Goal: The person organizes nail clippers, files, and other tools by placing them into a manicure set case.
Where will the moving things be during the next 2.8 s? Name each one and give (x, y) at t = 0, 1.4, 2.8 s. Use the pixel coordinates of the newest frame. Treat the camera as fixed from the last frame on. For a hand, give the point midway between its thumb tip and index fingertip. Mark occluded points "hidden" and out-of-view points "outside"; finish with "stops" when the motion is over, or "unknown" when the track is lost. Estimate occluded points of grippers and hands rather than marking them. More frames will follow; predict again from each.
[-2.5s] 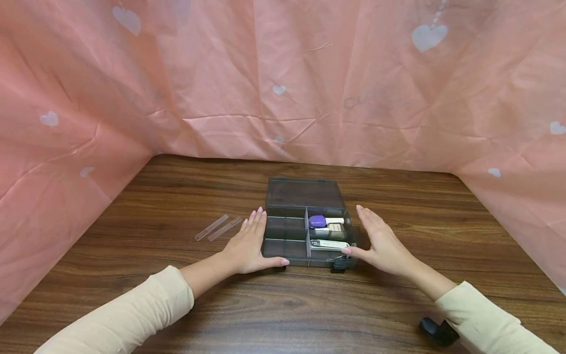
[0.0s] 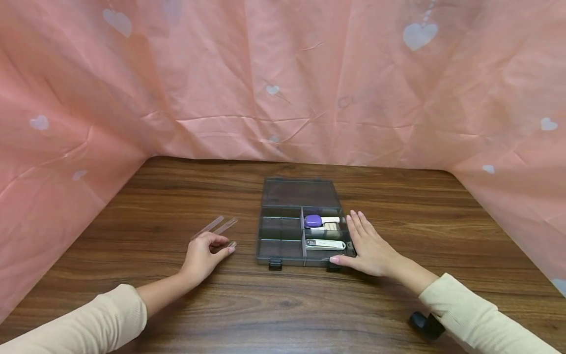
small clear nail tip: (228, 246) (232, 245) (248, 224)
left hand: (236, 246) (234, 249) (249, 226)

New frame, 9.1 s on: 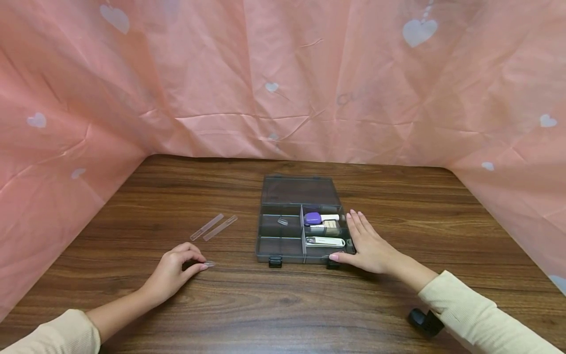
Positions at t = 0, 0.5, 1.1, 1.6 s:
small clear nail tip: (210, 265) (217, 258) (234, 240) hidden
left hand: (211, 267) (220, 259) (235, 242) unknown

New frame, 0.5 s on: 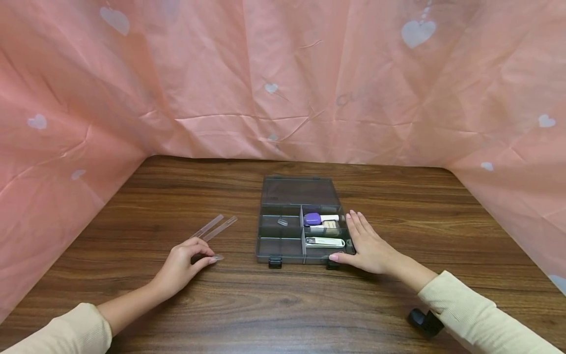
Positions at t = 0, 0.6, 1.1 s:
small clear nail tip: (217, 259) (234, 241) hidden
left hand: (220, 260) (235, 243) unknown

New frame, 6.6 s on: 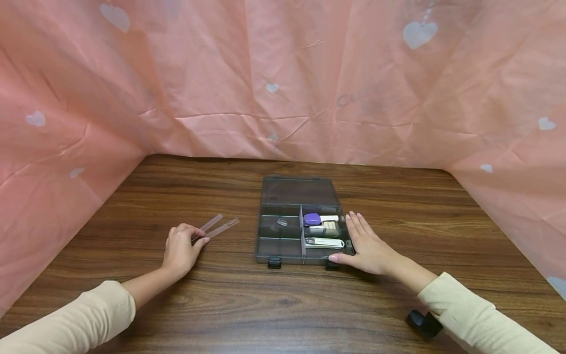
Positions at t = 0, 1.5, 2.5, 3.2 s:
clear glass nail file: hidden (224, 229) (248, 227) (273, 233)

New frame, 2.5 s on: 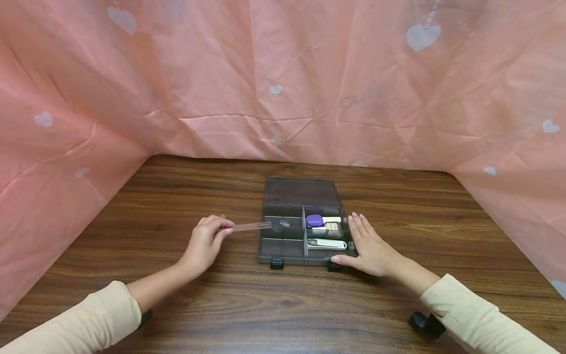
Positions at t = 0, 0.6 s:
clear glass nail file: (250, 227) (275, 234)
left hand: (238, 229) (262, 234)

